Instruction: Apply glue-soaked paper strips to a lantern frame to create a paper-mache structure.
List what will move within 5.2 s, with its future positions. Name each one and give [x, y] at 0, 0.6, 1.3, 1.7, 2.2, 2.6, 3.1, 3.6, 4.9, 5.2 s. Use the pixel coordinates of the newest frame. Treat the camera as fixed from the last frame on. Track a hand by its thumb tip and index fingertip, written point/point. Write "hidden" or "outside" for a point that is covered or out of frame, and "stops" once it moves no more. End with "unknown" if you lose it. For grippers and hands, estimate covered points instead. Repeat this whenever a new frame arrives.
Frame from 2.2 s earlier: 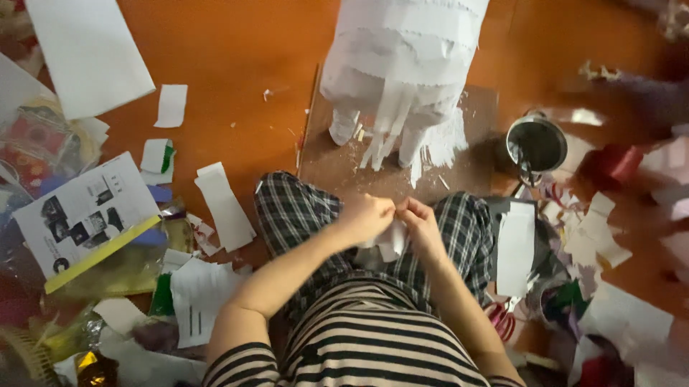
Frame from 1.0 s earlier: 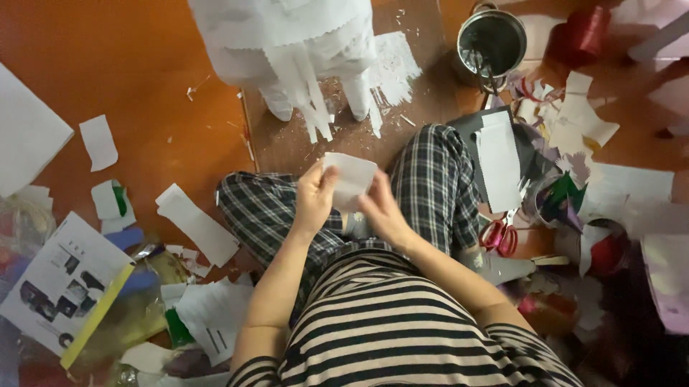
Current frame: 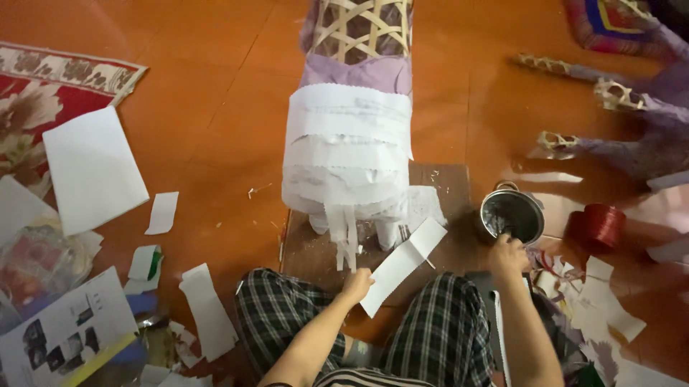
stack of white paper strips: [403, 264] [393, 261] [400, 249] [413, 238] [416, 283] stops
white serrated paper strip: hidden hidden hidden hidden [406, 255] [403, 261] [402, 260] [418, 234] [432, 262] [452, 262]
pair of glue chopsticks: [503, 229] [482, 239] [477, 234] [405, 266] [422, 242] [429, 240] [424, 247] [432, 254] [524, 248] [524, 248]
left hand: [377, 280]/[371, 275] [367, 267]/[365, 270] [363, 268]/[362, 269] [371, 267]/[363, 265] [376, 279]/[370, 278] [372, 280]/[368, 280] [373, 285]/[369, 280] [407, 236]/[415, 236] [422, 250]/[422, 234] [443, 259]/[438, 252]
right hand: [497, 246]/[507, 232] [480, 261]/[480, 256] [471, 252]/[470, 247] [428, 290]/[426, 280] [407, 275]/[424, 259] [411, 264]/[414, 260] [412, 264]/[411, 264] [445, 306]/[447, 279] [446, 263]/[449, 257] [435, 270]/[441, 243]

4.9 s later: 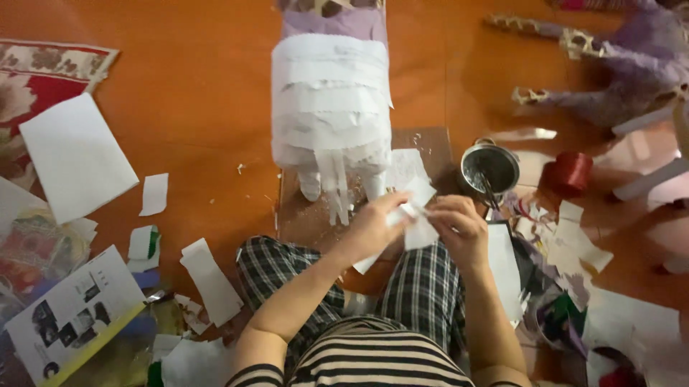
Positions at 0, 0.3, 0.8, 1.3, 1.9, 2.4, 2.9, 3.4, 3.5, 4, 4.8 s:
white serrated paper strip: [416, 220] [432, 225] [385, 80] [351, 33] [363, 44] [364, 46] [351, 53] [345, 49] [343, 49] [331, 84] [331, 84]
pair of glue chopsticks: [488, 191] [488, 191] [488, 191] [488, 191] [488, 191] [488, 191] [488, 191] [488, 191] [488, 191] [488, 191] [483, 205]
left hand: [406, 209]/[406, 195] [425, 214]/[420, 208] [279, 13]/outside [218, 7]/[215, 40] [261, 64]/[252, 76] [292, 90]/[288, 99] [300, 96]/[304, 99] [286, 96]/[283, 90] [272, 89]/[288, 84] [277, 117]/[279, 126] [346, 272]/[335, 263]
right hand: [429, 219]/[431, 213] [419, 227]/[424, 202] [487, 119]/[492, 111] outside/[464, 22] [450, 37]/[438, 62] [423, 61]/[418, 86] [407, 75]/[405, 91] [403, 95]/[405, 90] [410, 90]/[409, 78] [390, 103]/[380, 86] [469, 218]/[477, 207]

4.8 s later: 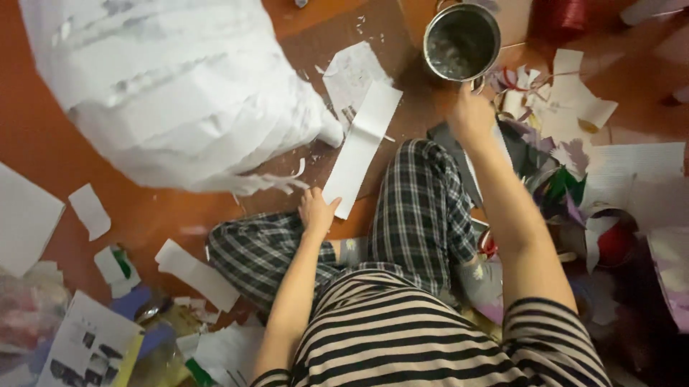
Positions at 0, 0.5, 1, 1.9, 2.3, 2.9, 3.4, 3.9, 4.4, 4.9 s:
white serrated paper strip: hidden hidden [377, 143] [380, 154] [378, 149] [387, 126] [389, 120] [388, 122] [400, 148] [390, 165]
pair of glue chopsticks: [472, 82] [455, 97] [434, 108] [398, 127] [374, 183] [409, 178] [454, 137] [482, 77] [538, 125] [538, 125]
left hand: [337, 200]/[324, 194] [343, 202]/[333, 204] [348, 186]/[347, 177] [342, 193]/[342, 189] [346, 185]/[340, 183] [373, 129]/[383, 124] [368, 116]/[384, 107] [365, 118]/[385, 105] [411, 162]/[396, 123] [395, 95]/[403, 62]
right hand: [458, 101]/[466, 83] [461, 131]/[459, 132] [422, 174]/[416, 163] [387, 157]/[395, 146] [374, 213]/[370, 205] [430, 222]/[432, 197] [464, 198]/[470, 174] [486, 107]/[497, 91] [437, 138]/[428, 129] [406, 178]/[396, 147]

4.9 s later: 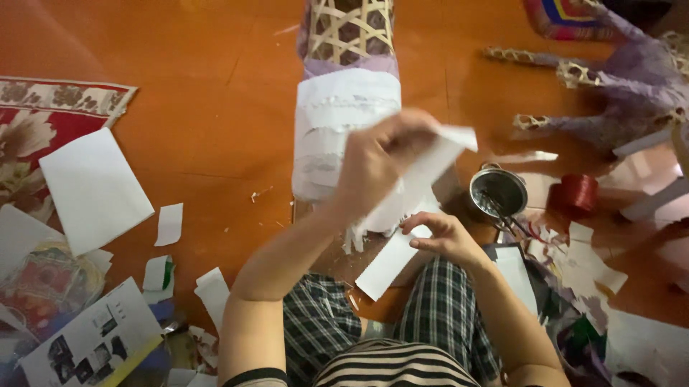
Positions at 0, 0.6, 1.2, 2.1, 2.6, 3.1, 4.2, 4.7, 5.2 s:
white serrated paper strip: [420, 177] [377, 51] [344, 85] [356, 75] [353, 66] hidden hidden hidden hidden
pair of glue chopsticks: [510, 221] [510, 221] [510, 221] [510, 221] [510, 221] [510, 221] [466, 173] [428, 192] [423, 192]
left hand: [428, 141]/[434, 129] outside [249, 91]/[253, 108] [315, 111]/[327, 106] [294, 107]/[316, 106] [262, 190]/[271, 191] [349, 275]/[338, 269] [345, 271]/[342, 265] [351, 277]/[347, 274]
right hand: [415, 240]/[411, 216] [441, 136]/[437, 118] [433, 61]/[424, 83] [410, 85]/[397, 103] [412, 81]/[401, 76] [439, 185]/[444, 177] [461, 227]/[458, 223] [435, 244]/[432, 234] [393, 290]/[390, 269]

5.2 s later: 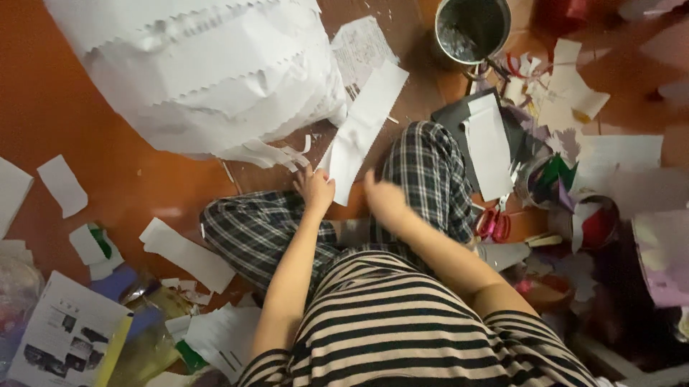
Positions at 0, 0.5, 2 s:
white serrated paper strip: [364, 131] [367, 136] [385, 131]
pair of glue chopsticks: [406, 101] [401, 95] [516, 29]
left hand: [332, 180]/[327, 178] [340, 180]/[342, 178] [359, 146]/[373, 137]
right hand: [380, 188]/[374, 165] [395, 132]/[400, 121] [457, 100]/[463, 74]

